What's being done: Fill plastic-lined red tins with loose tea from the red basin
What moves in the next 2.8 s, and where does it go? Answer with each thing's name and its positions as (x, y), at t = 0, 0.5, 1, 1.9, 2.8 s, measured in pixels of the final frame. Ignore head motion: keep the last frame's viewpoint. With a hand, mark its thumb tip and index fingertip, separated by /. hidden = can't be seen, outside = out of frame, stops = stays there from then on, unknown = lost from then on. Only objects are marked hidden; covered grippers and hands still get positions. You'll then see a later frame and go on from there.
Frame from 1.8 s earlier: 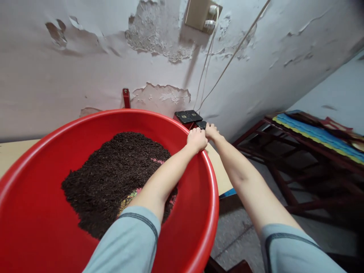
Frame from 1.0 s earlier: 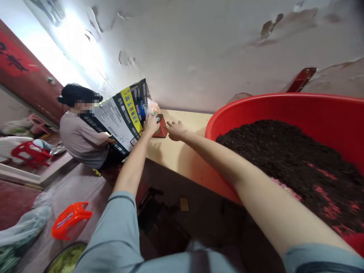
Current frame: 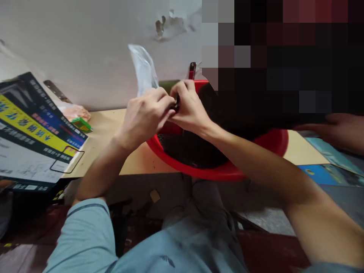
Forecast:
open red tea tin: (168, 97) (194, 149) (191, 149) (195, 155) (206, 150)
clear plastic liner bag: (144, 71) (187, 140) (190, 146) (194, 152) (207, 148)
left hand: (171, 111)/(173, 109) (187, 132)/(184, 127) (174, 136)/(181, 134) (175, 156)/(186, 144) (190, 161)/(200, 138)
right hand: (164, 114)/(168, 98) (200, 158)/(204, 148) (197, 147)/(196, 150) (210, 160)/(200, 147) (213, 167)/(206, 137)

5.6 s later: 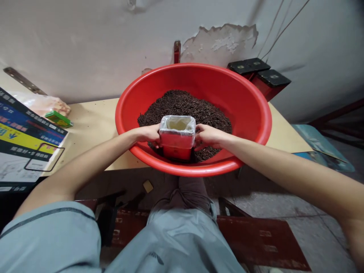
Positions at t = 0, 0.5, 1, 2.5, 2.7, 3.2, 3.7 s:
open red tea tin: (177, 140) (173, 150) stops
clear plastic liner bag: (177, 126) (173, 148) stops
left hand: (161, 145)/(170, 138) (166, 137)/(167, 133) (165, 138)/(167, 138) unknown
right hand: (189, 143)/(187, 133) (188, 140)/(184, 136) (188, 143)/(181, 138) (194, 143)/(185, 139) (193, 131)/(188, 127) (182, 132)/(177, 126) (192, 121)/(186, 115)

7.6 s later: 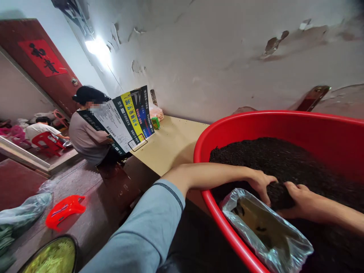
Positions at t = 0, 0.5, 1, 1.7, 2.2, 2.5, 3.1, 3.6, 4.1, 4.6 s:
open red tea tin: (263, 230) (263, 230) (263, 230) (263, 230) (273, 225) (265, 219) (239, 176) (243, 185) (225, 178) (221, 167)
clear plastic liner bag: (263, 230) (263, 230) (263, 230) (263, 230) (274, 225) (265, 217) (240, 172) (243, 182) (224, 173) (220, 164)
handful of loose tea: (279, 195) (291, 182) (316, 167) (277, 192) (264, 201) hidden hidden hidden hidden hidden
left hand: (274, 209)/(278, 184) (275, 189)/(286, 173) (293, 186)/(309, 162) (258, 192)/(278, 186) (267, 194)/(279, 196) (261, 191)/(265, 197) (249, 157)/(246, 162) (232, 165)/(237, 159) (217, 154)/(221, 154) (326, 240)/(344, 199)

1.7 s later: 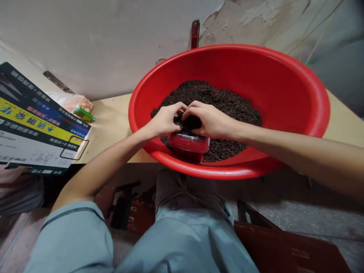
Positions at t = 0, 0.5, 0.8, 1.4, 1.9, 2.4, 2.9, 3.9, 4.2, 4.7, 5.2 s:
open red tea tin: (188, 144) (189, 143) (191, 142) (166, 124) (172, 130) (164, 133) (157, 126) (157, 126) (157, 126) (157, 126) (163, 135)
clear plastic liner bag: (188, 139) (188, 143) (191, 141) (166, 121) (172, 128) (162, 129) (156, 124) (156, 124) (156, 124) (156, 124) (163, 133)
handful of loose tea: (189, 121) (184, 132) hidden hidden hidden hidden hidden hidden hidden hidden hidden
handful of loose tea: hidden hidden hidden hidden hidden hidden hidden (223, 117) (218, 106) (200, 107) (214, 98)
left hand: (180, 128)/(188, 116) (183, 126)/(189, 123) (185, 127)/(189, 129) (168, 106)/(168, 111) (160, 119)/(164, 113) (151, 117)/(155, 115) (216, 133)/(218, 105) (217, 132)/(210, 113) (204, 118)/(205, 98) (189, 121)/(201, 100) (161, 116)/(169, 122)
right hand: (192, 129)/(182, 122) (195, 140)/(185, 145) (189, 112)/(186, 114) (197, 115)/(195, 113) (198, 113)/(197, 110) (207, 116)/(207, 106) (213, 110)/(224, 98) (210, 111)/(211, 115) (208, 96)/(205, 101) (200, 106)/(200, 100) (200, 99)/(203, 92)

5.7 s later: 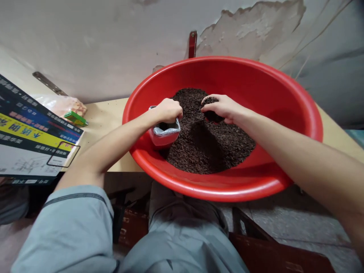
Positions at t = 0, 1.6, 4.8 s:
handful of loose tea: (212, 110) (211, 101) (154, 125)
left hand: (169, 117)/(174, 120) (166, 115)/(167, 118) unknown
right hand: (198, 110)/(200, 104) (196, 102)/(199, 94) (148, 131)/(147, 127)

